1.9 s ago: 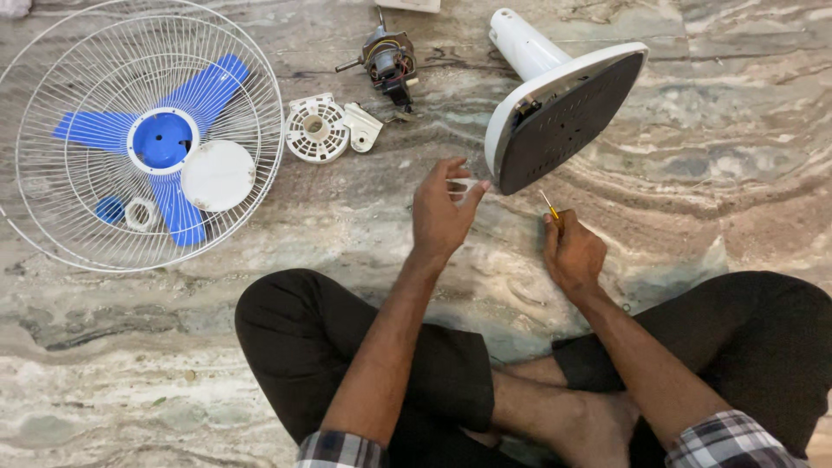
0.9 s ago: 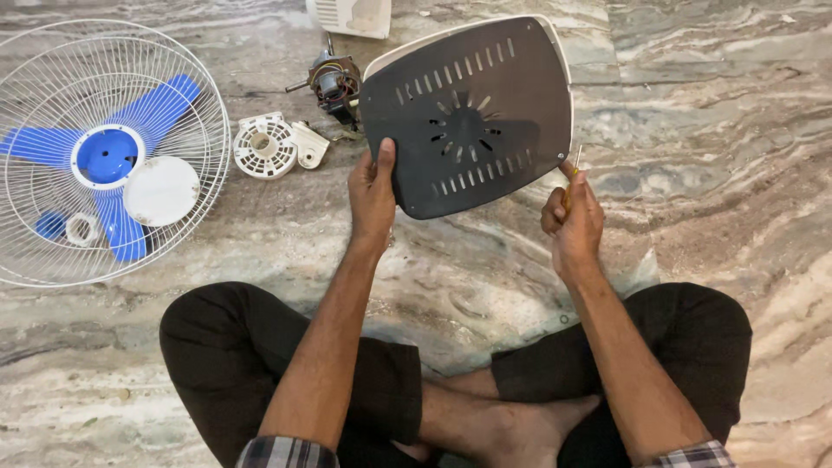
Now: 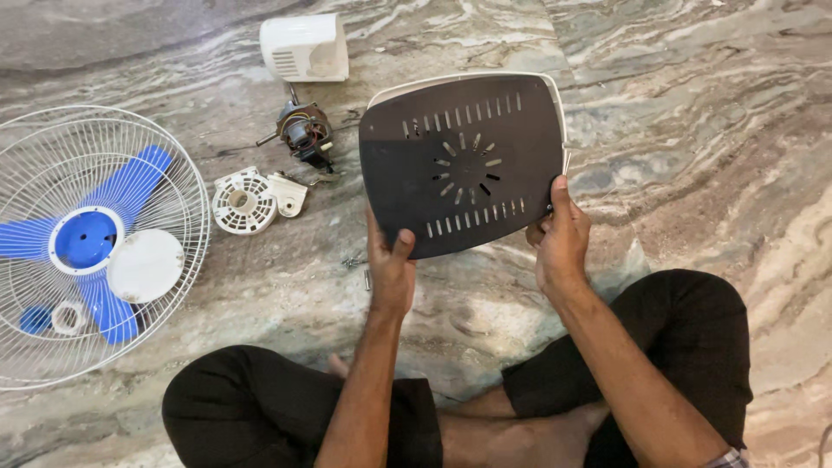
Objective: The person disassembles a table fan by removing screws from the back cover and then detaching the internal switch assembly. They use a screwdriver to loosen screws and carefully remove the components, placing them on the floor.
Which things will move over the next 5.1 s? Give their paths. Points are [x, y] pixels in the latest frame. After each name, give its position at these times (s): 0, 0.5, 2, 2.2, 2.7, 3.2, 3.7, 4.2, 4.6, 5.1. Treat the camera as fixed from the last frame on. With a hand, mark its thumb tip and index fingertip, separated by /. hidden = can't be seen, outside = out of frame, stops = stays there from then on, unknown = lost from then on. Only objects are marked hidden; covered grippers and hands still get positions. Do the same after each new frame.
yellow-handled screwdriver: [516, 198] [505, 201] [468, 228] [467, 227] [468, 225] [476, 221] [480, 218] [479, 218] [487, 209] [488, 207]
black vented cover plate: [464, 166] [413, 153] [397, 163] [396, 166] [396, 170] [400, 171] [401, 169] [402, 169] [409, 156] [409, 158]
white fan base stand: [462, 77] hidden [388, 89] [386, 93] [386, 99] [389, 100] [393, 95] [395, 97] [402, 83] [404, 83]
left hand: [404, 238]/[385, 199] [440, 214]/[433, 204] [423, 209]/[411, 196] [425, 209]/[415, 194] [425, 207]/[402, 193] [429, 206]/[406, 195] [433, 204]/[412, 191] [434, 204]/[408, 187] [438, 192]/[409, 179] [436, 194]/[405, 177]
right hand: [565, 180]/[549, 212] [506, 204]/[487, 225] [472, 238]/[470, 235] [474, 234]/[466, 229] [471, 228]/[458, 230] [468, 230]/[479, 218] [482, 219]/[486, 227] [469, 219]/[491, 199] [490, 210]/[487, 222] [484, 210]/[491, 201]

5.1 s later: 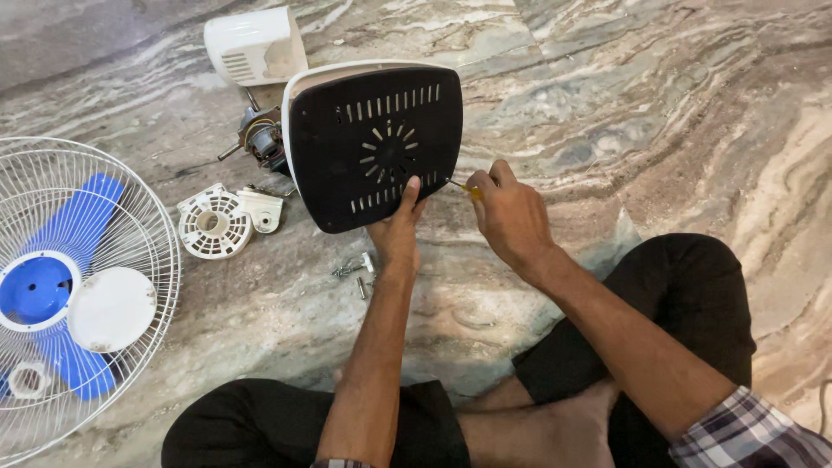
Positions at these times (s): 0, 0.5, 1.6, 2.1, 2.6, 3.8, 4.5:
yellow-handled screwdriver: [472, 191] [473, 186] [475, 186] [471, 186] [481, 197] [487, 186] [501, 186]
black vented cover plate: [381, 149] [387, 154] [375, 151] [384, 150] [381, 152] [414, 158] [427, 168]
white fan base stand: [364, 69] [371, 77] [360, 71] [368, 67] [368, 70] [399, 79] [405, 94]
left hand: [415, 184]/[379, 171] [422, 190]/[379, 178] [418, 184]/[391, 171] [424, 187]/[392, 172] [421, 187]/[390, 173] [445, 197]/[416, 180] [452, 203]/[421, 184]
right hand: [469, 195]/[474, 184] [468, 189]/[493, 181] [477, 185]/[498, 191] [470, 188]/[499, 203] [476, 208]/[497, 192] [480, 192]/[491, 207] [478, 200]/[483, 216]

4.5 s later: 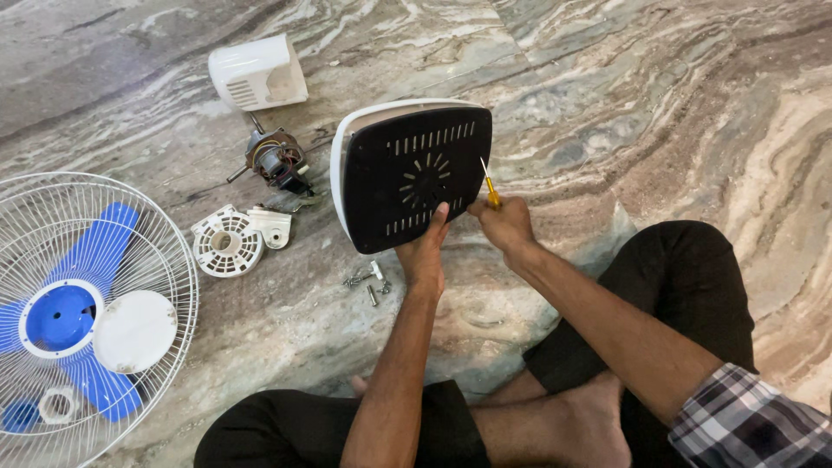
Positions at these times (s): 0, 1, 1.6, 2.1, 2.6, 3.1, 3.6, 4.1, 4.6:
yellow-handled screwdriver: [491, 190] [480, 192] [475, 194] [477, 195] [460, 213] [463, 231] [442, 261] [434, 257] [436, 250]
black vented cover plate: [420, 178] [415, 177] [410, 177] [411, 180] [405, 177] [412, 180] [493, 146] stops
white fan base stand: [394, 109] [389, 109] [386, 108] [386, 112] [376, 111] [359, 163] [399, 173] [398, 166] [398, 166]
left hand: [446, 210]/[416, 194] [442, 209]/[411, 197] [438, 209]/[411, 197] [437, 212]/[408, 200] [434, 211]/[407, 199] [425, 211]/[411, 206] [415, 220]/[404, 244] [397, 219]/[387, 225] [344, 230]/[346, 236]
right hand: [471, 205]/[477, 220] [470, 204]/[466, 216] [467, 201]/[472, 219] [461, 207]/[466, 216] [462, 220]/[477, 206] [457, 238]/[466, 230] [438, 276]/[441, 273] [425, 274]/[429, 271] [428, 261]/[427, 262]

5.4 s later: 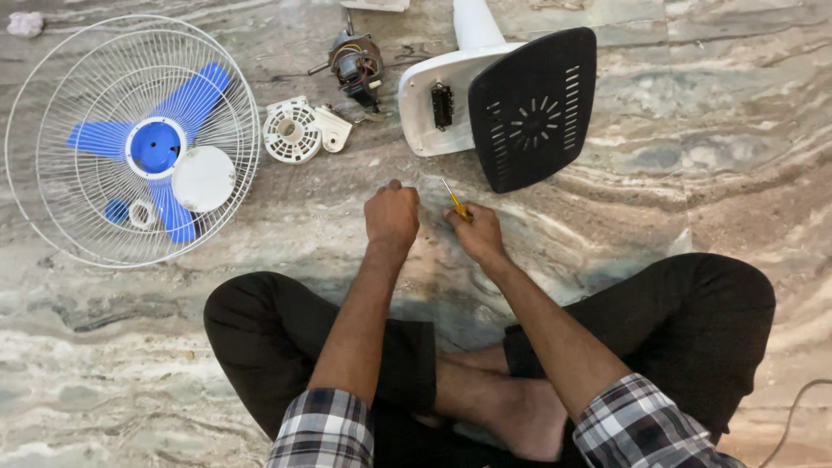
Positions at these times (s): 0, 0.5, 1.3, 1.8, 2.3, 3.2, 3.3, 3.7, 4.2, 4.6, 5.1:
yellow-handled screwdriver: [458, 204] [459, 209] [479, 209] [515, 192] [484, 218] [577, 216] [574, 210] [557, 244] [563, 290] [592, 234] [565, 238]
black vented cover plate: [533, 114] [533, 114] [533, 114] [550, 184] [538, 199] [585, 230] [587, 222] [584, 246] [600, 254] [608, 167] [587, 149]
left hand: [410, 208]/[412, 206] [422, 197]/[414, 193] [351, 177]/[340, 163] [338, 216]/[314, 180] [429, 250]/[418, 208] [436, 240]/[426, 201] [445, 254]/[437, 213] [450, 258]/[439, 209] [425, 258]/[402, 229] [400, 216]/[376, 181] [407, 209]/[390, 180]
right hand: [446, 213]/[453, 220] [445, 212]/[447, 219] [465, 211]/[462, 217] [512, 201]/[517, 192] [505, 214]/[487, 198] [600, 212]/[586, 209] [606, 218]/[578, 210] [573, 244]/[559, 239] [576, 270]/[569, 256] [606, 246]/[616, 214] [580, 263]/[588, 247]

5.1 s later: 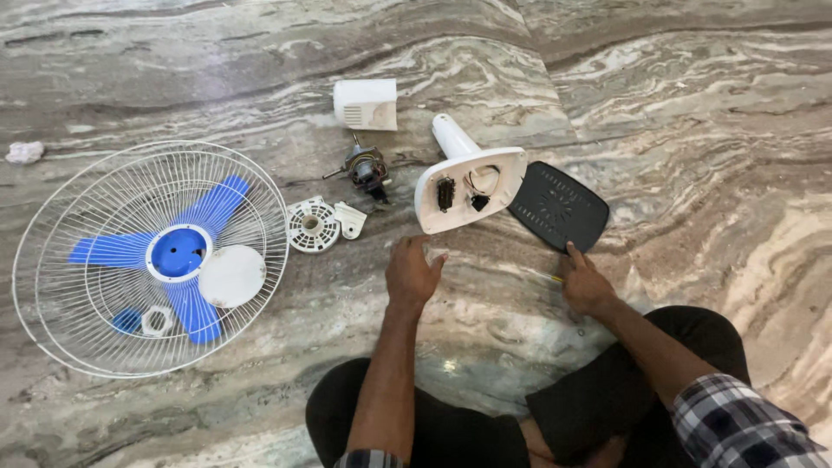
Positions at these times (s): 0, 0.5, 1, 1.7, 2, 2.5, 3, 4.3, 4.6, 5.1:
yellow-handled screwdriver: [555, 279] [647, 220] [526, 296] [533, 294] [505, 316] [511, 310] [498, 287] [504, 222] [498, 227] [524, 204]
black vented cover plate: [559, 207] [619, 181] [430, 223] [231, 302] [220, 301] [214, 279] stops
white fan base stand: [468, 185] [468, 185] [468, 185] [468, 185] [468, 185] [468, 185] [484, 193] [480, 186] [475, 200] [497, 163]
left hand: [445, 262]/[428, 242] [481, 276]/[459, 256] [434, 230]/[427, 222] [228, 300]/[242, 283] [270, 271]/[278, 274] [409, 214]/[406, 216] [449, 220]/[404, 213] [472, 215]/[464, 226] [475, 228]/[466, 231] [493, 219]/[483, 199]
right hand: [573, 297]/[575, 284] [651, 224]/[663, 203] [523, 277]/[507, 260] [541, 296]/[521, 290] [525, 319]/[497, 301] [530, 308]/[501, 291] [517, 288]/[485, 277] [488, 218]/[503, 205] [488, 227]/[498, 225] [502, 207]/[505, 215]

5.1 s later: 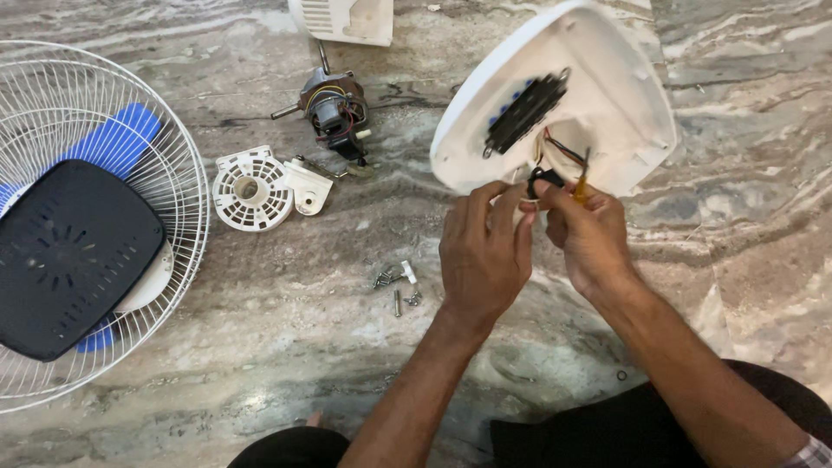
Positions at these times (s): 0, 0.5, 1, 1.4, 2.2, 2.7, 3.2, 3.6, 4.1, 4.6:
yellow-handled screwdriver: [581, 186] [595, 187] [611, 169] [595, 189] [565, 208] [538, 212] [523, 221] [520, 217] [515, 205] [520, 207]
white fan base stand: [556, 114] [536, 105] [535, 106] [526, 107] [543, 124] [510, 123] [512, 144] [500, 124] [496, 120] [486, 123]
left hand: [529, 215]/[518, 180] [521, 185]/[516, 171] [520, 186]/[512, 167] [515, 185]/[502, 164] [501, 187]/[478, 158] [487, 188]/[466, 162] [452, 181]/[448, 174] [448, 178]/[449, 173] [452, 178]/[452, 171] [454, 184]/[447, 170]
right hand: [543, 184]/[545, 199] [557, 184]/[532, 194] [579, 185]/[590, 147] [583, 202]/[596, 166] [559, 214]/[567, 195] [533, 221]/[540, 202] [524, 232]/[530, 214] [524, 226]/[526, 215] [533, 215]/[522, 236] [526, 219]/[519, 220]

